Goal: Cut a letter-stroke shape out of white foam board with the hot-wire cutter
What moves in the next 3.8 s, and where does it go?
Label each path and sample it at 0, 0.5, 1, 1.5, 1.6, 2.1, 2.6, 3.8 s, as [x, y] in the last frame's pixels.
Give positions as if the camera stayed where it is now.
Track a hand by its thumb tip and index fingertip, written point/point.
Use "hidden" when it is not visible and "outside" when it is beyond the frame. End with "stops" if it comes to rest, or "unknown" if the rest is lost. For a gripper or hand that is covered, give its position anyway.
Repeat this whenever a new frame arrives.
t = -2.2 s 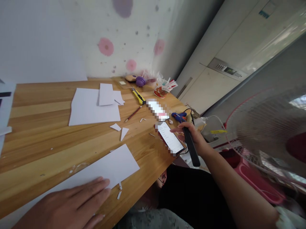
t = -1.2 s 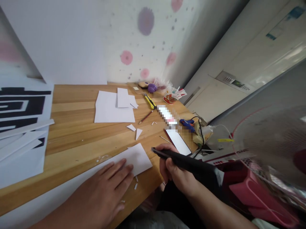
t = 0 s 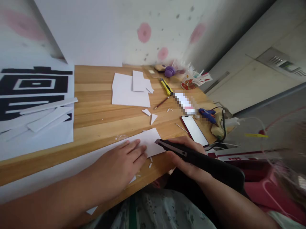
black utility knife: [198, 160] [189, 170] [186, 173] [181, 181] [180, 182] [179, 185] [179, 193] [188, 206]
left hand: [137, 165]/[147, 155] [136, 167]/[143, 157] [137, 168]/[143, 158] [140, 170]/[144, 159] [140, 171]/[144, 159] [142, 181]/[142, 161] [143, 177]/[142, 161] [137, 169]/[142, 160]
right hand: [167, 151]/[168, 143] [159, 158]/[157, 149] [157, 159]/[154, 152] [157, 162]/[152, 154] [156, 163]/[152, 155] [157, 166]/[153, 158] [159, 173]/[152, 163] [168, 182]/[166, 174]

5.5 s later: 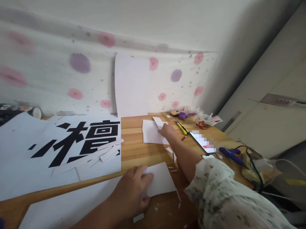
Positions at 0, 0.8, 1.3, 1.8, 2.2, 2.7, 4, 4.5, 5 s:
black utility knife: hidden [190, 171] [190, 171] [190, 171] [190, 171] [185, 167] [216, 191] [220, 198] [211, 190]
long notched white foam board: [93, 197] [130, 175] [132, 166] [143, 180] [149, 182] [123, 191] stops
small rectangular white foam piece: hidden [203, 164] [169, 204] [174, 219] [177, 202] [183, 206] stops
left hand: [144, 198]/[152, 177] [143, 185]/[148, 169] [144, 178]/[146, 160] [149, 190]/[157, 171] [149, 193]/[158, 177] [158, 190]/[163, 179] [154, 190]/[162, 185] [159, 194]/[163, 188] [165, 202]/[165, 193]

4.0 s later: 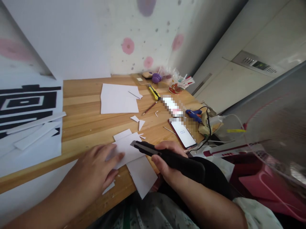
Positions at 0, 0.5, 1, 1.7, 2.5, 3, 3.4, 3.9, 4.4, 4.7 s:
black utility knife: [170, 159] [173, 165] [164, 161] [159, 164] [163, 164] [164, 168] [233, 123] [194, 124] [188, 124] [187, 125]
left hand: [111, 164]/[122, 156] [115, 167]/[122, 159] [116, 178]/[123, 164] [116, 182]/[122, 167] [114, 180]/[121, 167] [113, 182]/[122, 168] [115, 181]/[122, 168] [113, 181]/[120, 168] [115, 183]/[120, 168] [115, 183]/[120, 169]
right hand: [150, 156]/[154, 148] [149, 160]/[155, 153] [146, 157]/[147, 140] [143, 166]/[140, 147] [145, 171]/[142, 152] [144, 175]/[141, 156] [201, 128]/[203, 131] [191, 130]/[185, 127] [189, 131]/[181, 126] [189, 131]/[182, 128]

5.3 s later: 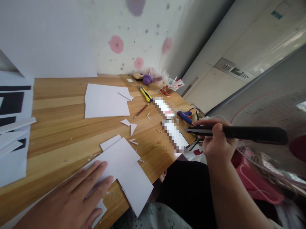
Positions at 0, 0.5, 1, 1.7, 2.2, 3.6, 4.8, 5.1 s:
black utility knife: [237, 132] [173, 163] [152, 186] [151, 188] [151, 188] [153, 212] [156, 209] [160, 215]
long notched white foam board: [79, 172] [79, 172] [79, 172] [79, 172] [79, 172] [79, 172] outside outside
left hand: [104, 205]/[111, 183] [108, 199]/[113, 181] [108, 200]/[114, 177] [106, 201]/[114, 179] [107, 201]/[115, 179] [106, 202]/[115, 179] [104, 179]/[107, 162] [105, 179]/[110, 166]
right hand: [214, 122]/[205, 124] [146, 162]/[150, 154] [128, 176]/[122, 169] [128, 177]/[121, 170] [128, 177]/[121, 170] [136, 192]/[125, 186] [133, 196]/[127, 192] [137, 206]/[129, 203]

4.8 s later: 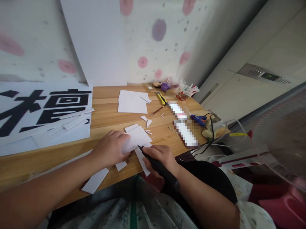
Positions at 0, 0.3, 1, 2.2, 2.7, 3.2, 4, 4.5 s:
black utility knife: [159, 167] [161, 169] [183, 145] [170, 167] [163, 154] [153, 165] [162, 157] [168, 158]
long notched white foam board: [81, 156] [76, 157] [85, 134] [133, 134] [133, 135] [132, 133] [132, 134] [129, 133]
left hand: [127, 149]/[129, 139] [127, 151]/[131, 143] [127, 153]/[140, 141] [125, 153]/[134, 149] [123, 154]/[133, 144] [124, 150]/[131, 140] [125, 153]/[134, 146] [123, 152]/[133, 150]
right hand: [145, 157]/[142, 153] [147, 161]/[143, 156] [159, 142]/[166, 131] [158, 158]/[157, 148] [147, 147]/[150, 136] [141, 162]/[139, 146] [147, 151]/[146, 141] [144, 152]/[145, 145]

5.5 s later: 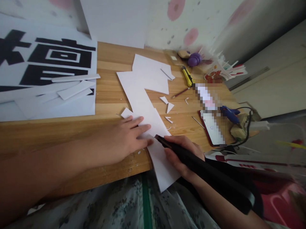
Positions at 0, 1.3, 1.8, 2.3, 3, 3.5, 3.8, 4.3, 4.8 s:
black utility knife: [203, 170] [202, 170] [200, 175] [202, 180] [208, 189] [211, 198] [214, 205] [219, 215] [225, 227]
right hand: [166, 149]/[164, 140] [165, 149]/[162, 139] [167, 153]/[164, 144] [168, 155]/[165, 146] [171, 162]/[168, 152] [174, 168]/[170, 157] [176, 172]/[172, 163] [182, 181]/[177, 171] [188, 193]/[182, 182]

